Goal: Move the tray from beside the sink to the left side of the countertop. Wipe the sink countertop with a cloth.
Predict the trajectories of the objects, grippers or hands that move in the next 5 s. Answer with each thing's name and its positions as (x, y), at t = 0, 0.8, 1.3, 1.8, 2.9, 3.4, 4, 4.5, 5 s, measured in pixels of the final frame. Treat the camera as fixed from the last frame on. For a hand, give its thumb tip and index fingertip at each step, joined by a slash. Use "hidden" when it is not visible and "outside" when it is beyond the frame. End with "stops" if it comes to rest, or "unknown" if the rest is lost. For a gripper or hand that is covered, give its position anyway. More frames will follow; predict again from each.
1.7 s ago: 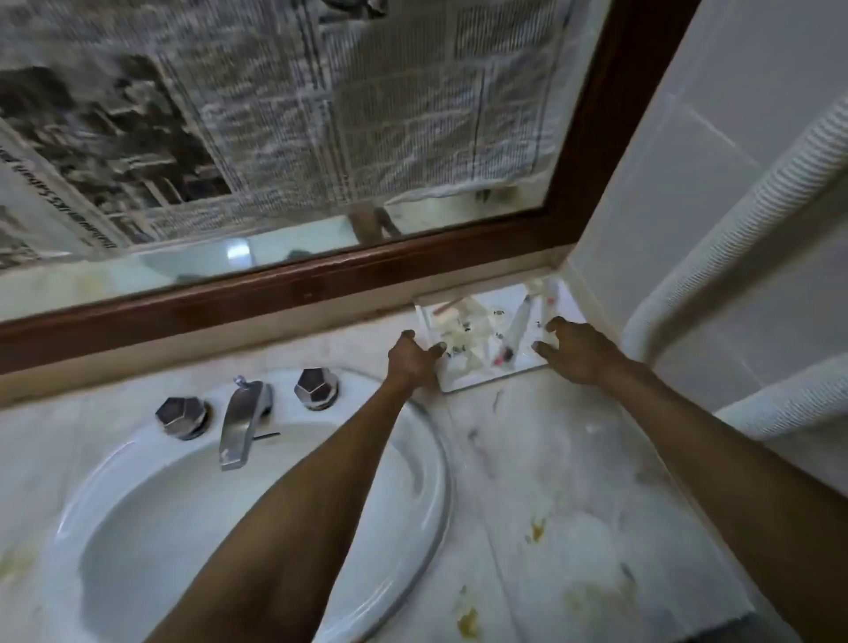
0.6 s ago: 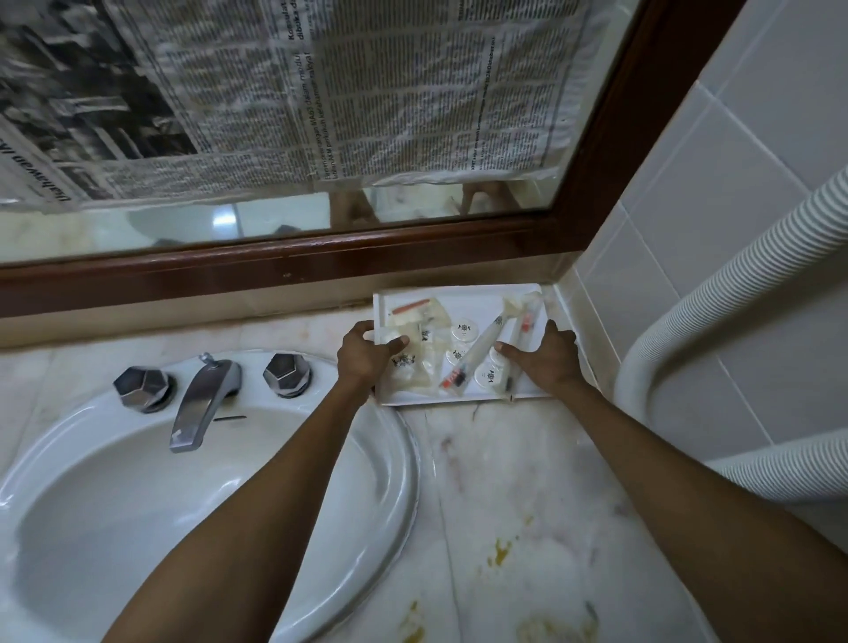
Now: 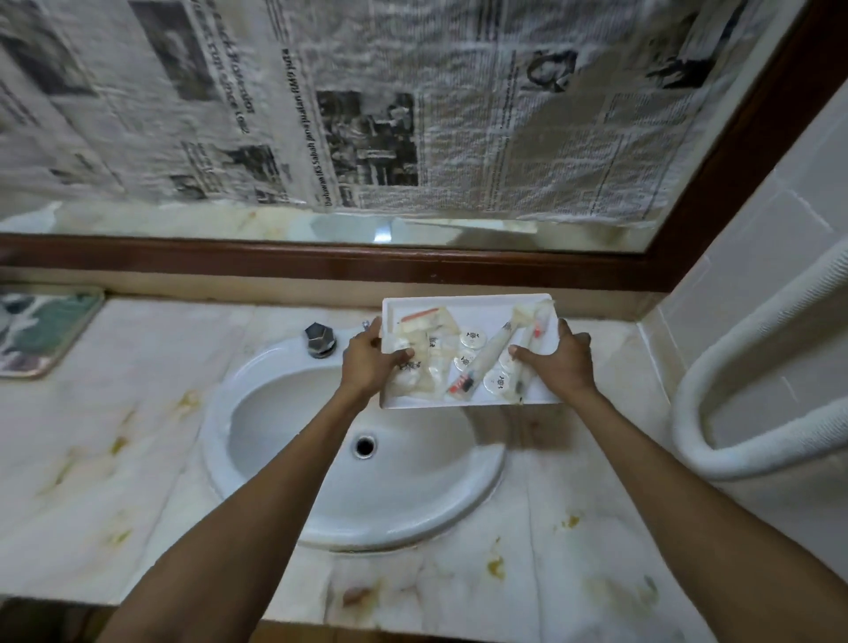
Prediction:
white tray of toiletries: (468, 349) (47, 458) outside outside outside stops
green cloth: (46, 322) (46, 322) (46, 322) (46, 322) (46, 322) (46, 322) (46, 322) (68, 318) (64, 293)
left hand: (413, 354)/(401, 332) outside outside outside outside outside outside (56, 319)/(45, 316) (63, 293)/(61, 280)
right hand: (508, 352)/(550, 329) (79, 451)/(136, 406) outside outside outside outside (63, 330)/(82, 319) (124, 327)/(147, 309) (153, 327)/(176, 310)

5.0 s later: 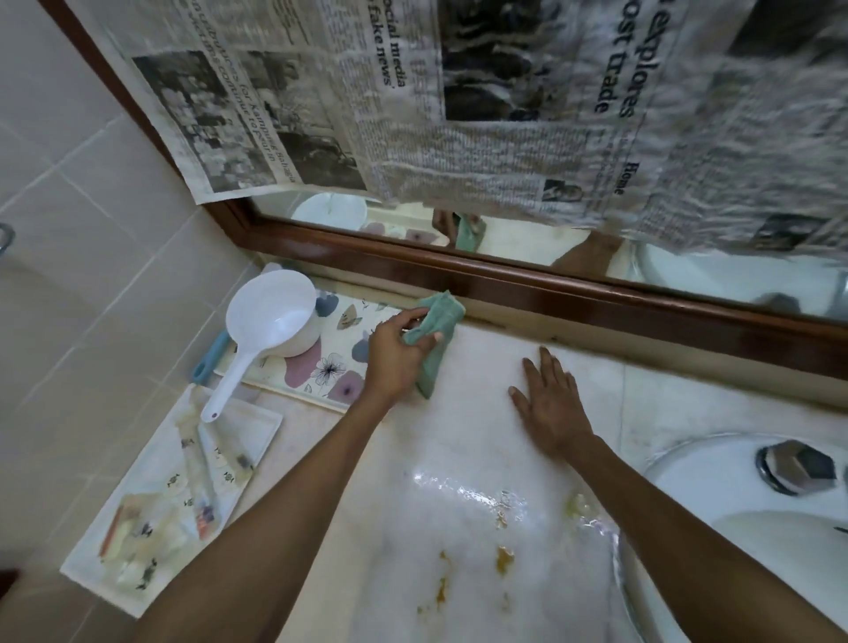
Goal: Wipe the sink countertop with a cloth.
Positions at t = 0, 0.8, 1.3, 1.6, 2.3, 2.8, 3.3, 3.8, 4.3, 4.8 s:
green cloth: (435, 334) (462, 396) (573, 395) (496, 362) (523, 393) (530, 486) (526, 531) (492, 537) (490, 516) (432, 482)
left hand: (437, 336)/(429, 314) (484, 418)/(484, 380) (597, 421)/(605, 390) (520, 369)/(518, 342) (537, 411)/(550, 383) (535, 513)/(566, 495) (541, 568)/(571, 544) (512, 579)/(537, 546) (516, 552)/(528, 513) (459, 505)/(468, 476)
right hand: (517, 386)/(530, 358) (622, 422)/(630, 401) (670, 441)/(680, 424) (679, 444)/(687, 426) (691, 450)/(691, 434) (685, 472)/(696, 450) (676, 502)/(696, 474) (607, 511)/(618, 480) (585, 505)/(590, 481) (541, 497)/(546, 472)

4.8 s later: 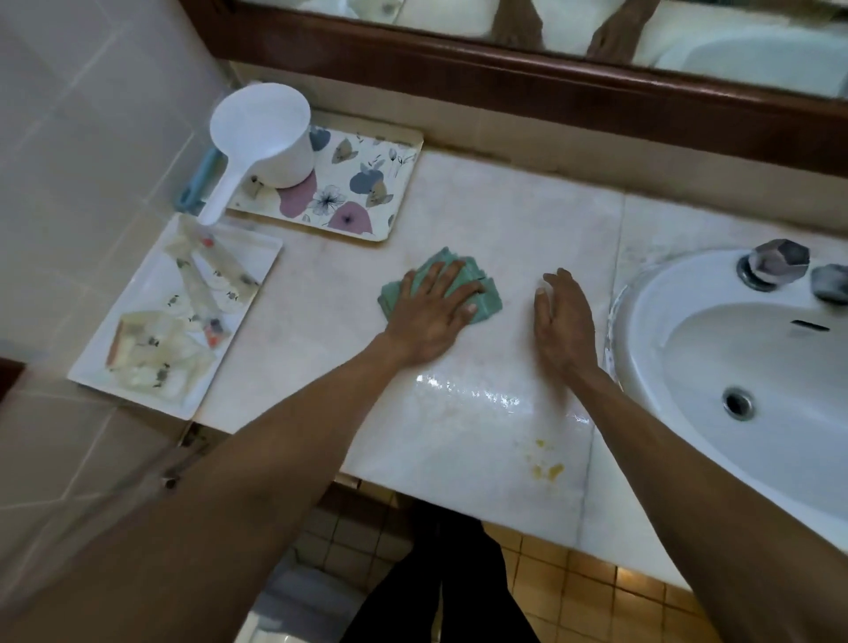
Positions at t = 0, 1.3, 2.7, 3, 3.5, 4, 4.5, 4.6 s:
green cloth: (440, 288) (301, 343) (549, 440) (488, 438) (619, 504) (527, 406) (688, 531) (729, 562)
left hand: (466, 306)/(473, 287) (334, 346)/(323, 313) (586, 465)/(579, 420) (512, 461)/(517, 418) (648, 547)/(664, 502) (562, 420)/(546, 380) (741, 554)/(705, 500) (785, 583)/(745, 525)
right hand: (545, 292)/(547, 279) (429, 329)/(440, 301) (670, 450)/(657, 406) (709, 467)/(702, 435) (720, 452)/(700, 447) (766, 475)/(766, 511) outside outside

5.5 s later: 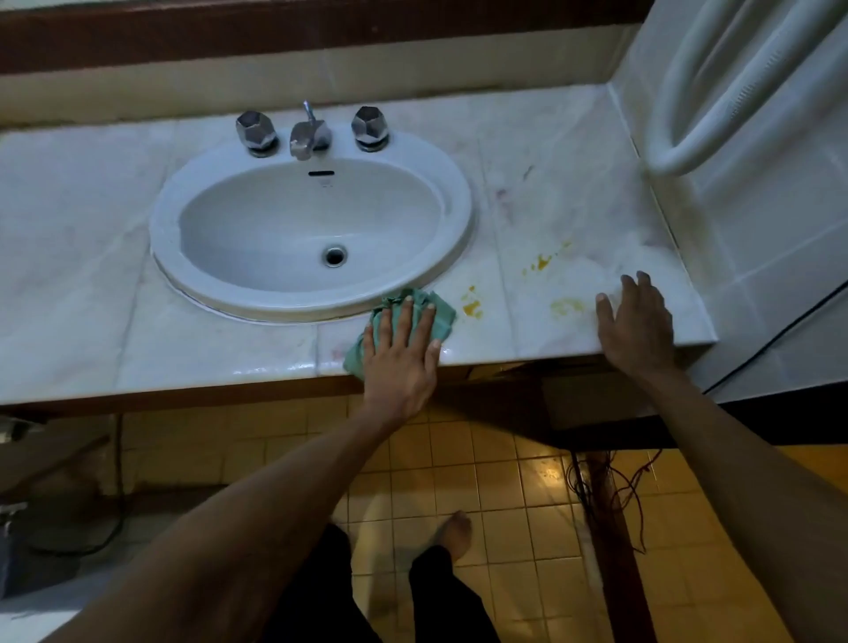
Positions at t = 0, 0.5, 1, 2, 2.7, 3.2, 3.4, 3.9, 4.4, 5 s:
green cloth: (401, 329) (470, 308) (590, 298) (640, 267) (646, 231) (599, 265) (584, 224) (524, 278) (527, 261) (503, 129)
left hand: (432, 341)/(424, 304) (490, 333)/(504, 302) (614, 328)/(624, 298) (648, 297)/(672, 285) (660, 255)/(681, 239) (607, 297)/(631, 280) (595, 249)/(612, 233) (536, 309)/(551, 281) (543, 289)/(555, 261) (524, 140)/(518, 120)
right hand: (603, 298)/(626, 286) (647, 319)/(679, 301) (683, 333)/(696, 310) (688, 321)/(700, 314) (689, 315)/(697, 313) (679, 304)/(691, 303) (667, 291)/(678, 290) (641, 276)/(658, 267) (623, 267)/(636, 257) (609, 217)/(631, 204)

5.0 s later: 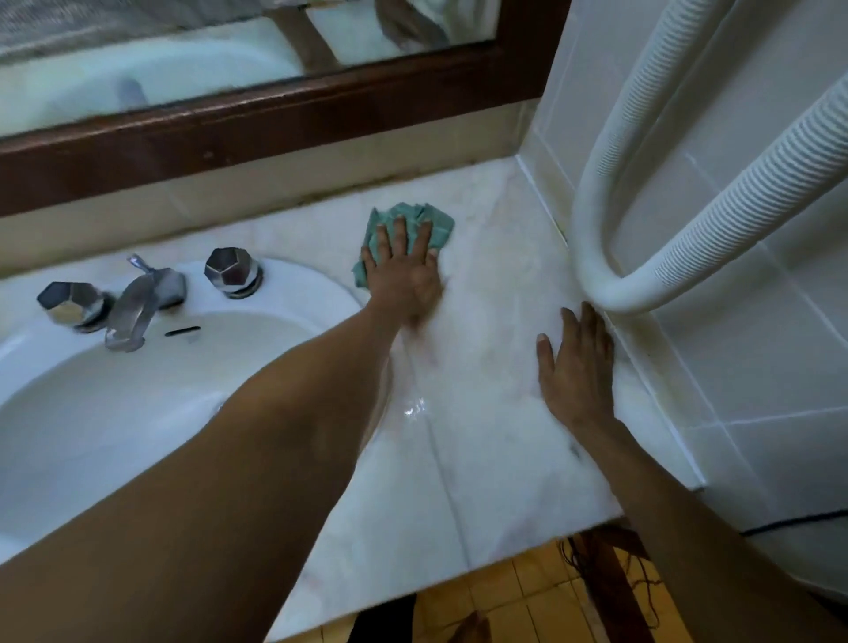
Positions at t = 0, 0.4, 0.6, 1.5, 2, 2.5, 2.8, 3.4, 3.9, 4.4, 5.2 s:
green cloth: (404, 239) (464, 267) (485, 227) (527, 236) (503, 202) (431, 193) (347, 212) (418, 275) (422, 409) (207, 599) outside
left hand: (431, 250)/(421, 223) (474, 288)/(494, 266) (496, 243)/(513, 223) (540, 251)/(559, 236) (514, 214)/(528, 194) (437, 195)/(451, 176) (352, 215)/(359, 193) (441, 301)/(437, 266) (445, 463)/(451, 417) outside/(210, 613) outside
right hand: (548, 338)/(570, 314) (540, 286)/(559, 269) (538, 274)/(557, 259) (565, 282)/(582, 272) (537, 260)/(549, 251) (482, 250)/(508, 231) (459, 260)/(479, 236) (479, 318)/(492, 290) (506, 423)/(515, 387) (240, 526)/(232, 502) outside

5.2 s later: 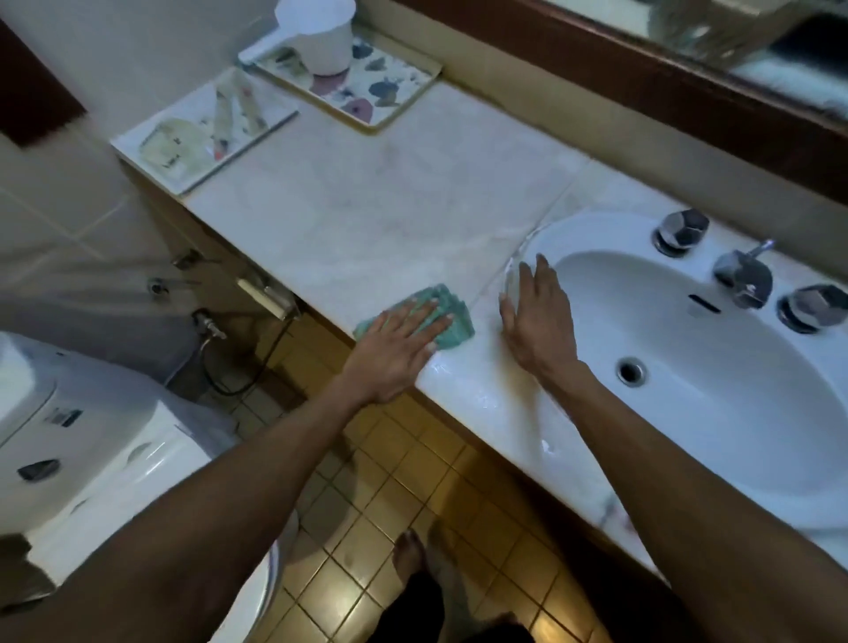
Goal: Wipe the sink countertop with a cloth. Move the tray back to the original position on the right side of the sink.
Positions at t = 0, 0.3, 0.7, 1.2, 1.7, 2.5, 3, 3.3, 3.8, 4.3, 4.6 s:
white tray of toiletries: (204, 131) (204, 131) (204, 131) (204, 131) (204, 131) (204, 131) (201, 119) (204, 132) (220, 156) (386, 170) (578, 223)
green cloth: (421, 318) (369, 266) (313, 201) (445, 231) (462, 142) (480, 160) stops
left hand: (431, 344)/(445, 315) (392, 282)/(385, 254) (329, 212)/(326, 190) (446, 248)/(465, 231) (481, 153)/(477, 133) (280, 132)/(288, 133) (144, 150)/(120, 146) (147, 152)/(144, 154) (170, 169)/(157, 157) (322, 169)/(309, 151) (496, 203)/(484, 182)
right hand: (507, 294)/(526, 268) (478, 276)/(500, 255) (477, 217)/(496, 198) (528, 189)/(547, 182) (529, 191)/(549, 181) (397, 104)/(393, 110) (261, 97)/(289, 105) (257, 98)/(286, 100) (273, 119)/(303, 124) (464, 167)/(487, 169) (690, 251)/(700, 250)

